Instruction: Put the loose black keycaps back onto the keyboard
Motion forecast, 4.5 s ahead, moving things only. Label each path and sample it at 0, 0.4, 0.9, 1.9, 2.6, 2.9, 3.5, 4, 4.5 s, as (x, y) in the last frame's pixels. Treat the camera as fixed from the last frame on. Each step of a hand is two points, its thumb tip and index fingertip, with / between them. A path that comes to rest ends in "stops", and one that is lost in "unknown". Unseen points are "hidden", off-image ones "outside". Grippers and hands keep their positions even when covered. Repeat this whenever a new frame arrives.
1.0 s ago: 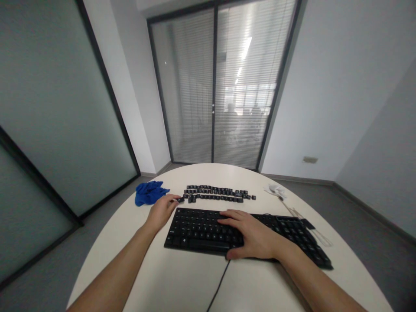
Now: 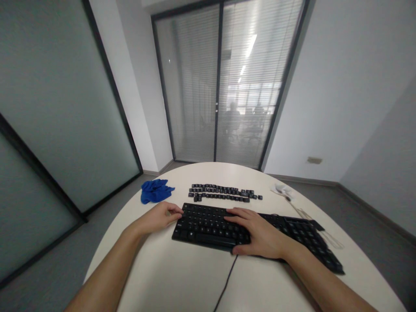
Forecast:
left hand: (183, 215)/(185, 217) (183, 219)/(184, 218) (184, 219)/(185, 219) (185, 217)/(183, 221) (185, 218)/(180, 215) (184, 219)/(180, 216) (196, 202)/(201, 200) (192, 202)/(194, 204) (189, 202)/(192, 201)

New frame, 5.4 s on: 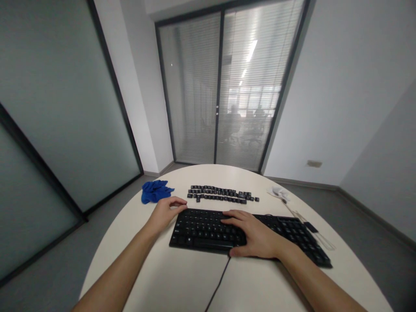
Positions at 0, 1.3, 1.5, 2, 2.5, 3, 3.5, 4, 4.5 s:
small black keycap: (184, 205) (186, 222) stops
left hand: (186, 207)/(187, 205) (186, 224)/(190, 223) (185, 225)/(191, 220) (185, 224)/(189, 224) stops

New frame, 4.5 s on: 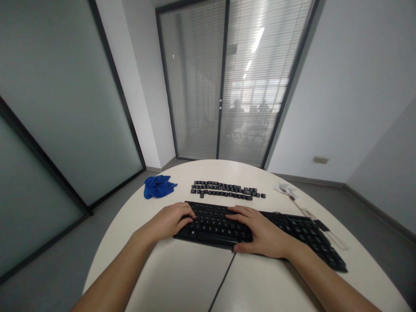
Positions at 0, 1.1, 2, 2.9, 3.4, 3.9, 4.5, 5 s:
small black keycap: (202, 195) (202, 195) (202, 195) (202, 195) (203, 196) (201, 195) (198, 217) (198, 219)
left hand: (190, 219)/(195, 221) (191, 219)/(198, 220) (191, 219)/(196, 220) (195, 198)/(200, 197) (202, 198)/(204, 200) (199, 196)/(203, 197) (196, 218)/(202, 217) (196, 220)/(201, 220)

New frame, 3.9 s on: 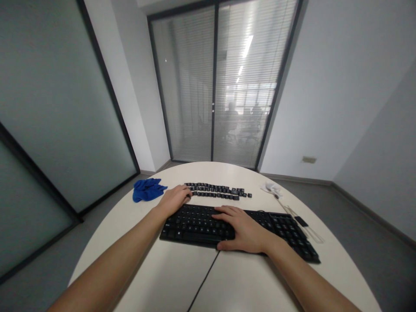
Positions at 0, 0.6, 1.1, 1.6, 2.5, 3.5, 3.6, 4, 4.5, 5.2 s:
small black keycap: (189, 196) (184, 218) (184, 220) (185, 220) (182, 219) (178, 216) (179, 218) (178, 218) (178, 218) hidden
left hand: (188, 197)/(192, 199) (182, 219)/(188, 217) (182, 221)/(188, 221) (181, 222)/(188, 219) (180, 218)/(183, 222) (178, 213)/(178, 215) (178, 219)/(178, 217) (179, 218)/(179, 220) (179, 211)/(180, 214) (175, 198)/(178, 195)

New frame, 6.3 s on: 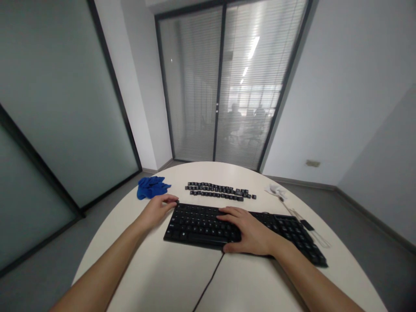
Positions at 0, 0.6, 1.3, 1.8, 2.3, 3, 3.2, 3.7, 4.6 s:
wide black keycap: (177, 202) (175, 210) (177, 211) (176, 211) (177, 213) hidden hidden hidden hidden
small black keycap: (192, 192) (192, 192) (192, 192) (192, 192) (192, 192) (192, 192) (192, 192) (187, 194) (184, 211)
left hand: (177, 201)/(179, 199) (176, 212)/(179, 211) (179, 211)/(182, 214) (179, 211)/(178, 206) (177, 209)/(175, 198) (189, 194)/(193, 192) (190, 194)/(194, 192) (187, 196)/(190, 192) (183, 212)/(188, 212)

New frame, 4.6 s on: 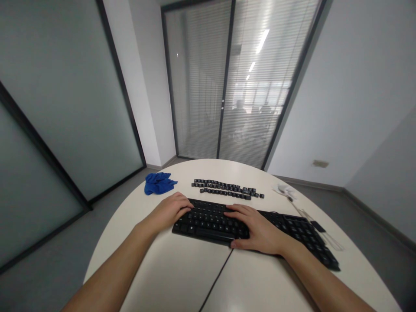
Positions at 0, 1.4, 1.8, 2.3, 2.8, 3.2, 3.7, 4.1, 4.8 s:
small black keycap: (202, 191) (202, 191) (202, 191) (202, 191) (202, 191) (202, 191) (202, 190) (198, 192) (196, 209)
left hand: (191, 209)/(195, 210) (189, 211)/(194, 210) (192, 210)/(191, 217) (193, 211)/(188, 220) (192, 203)/(191, 208) (195, 197)/(196, 196) (203, 193)/(204, 189) (199, 193)/(200, 190) (194, 210)/(198, 210)

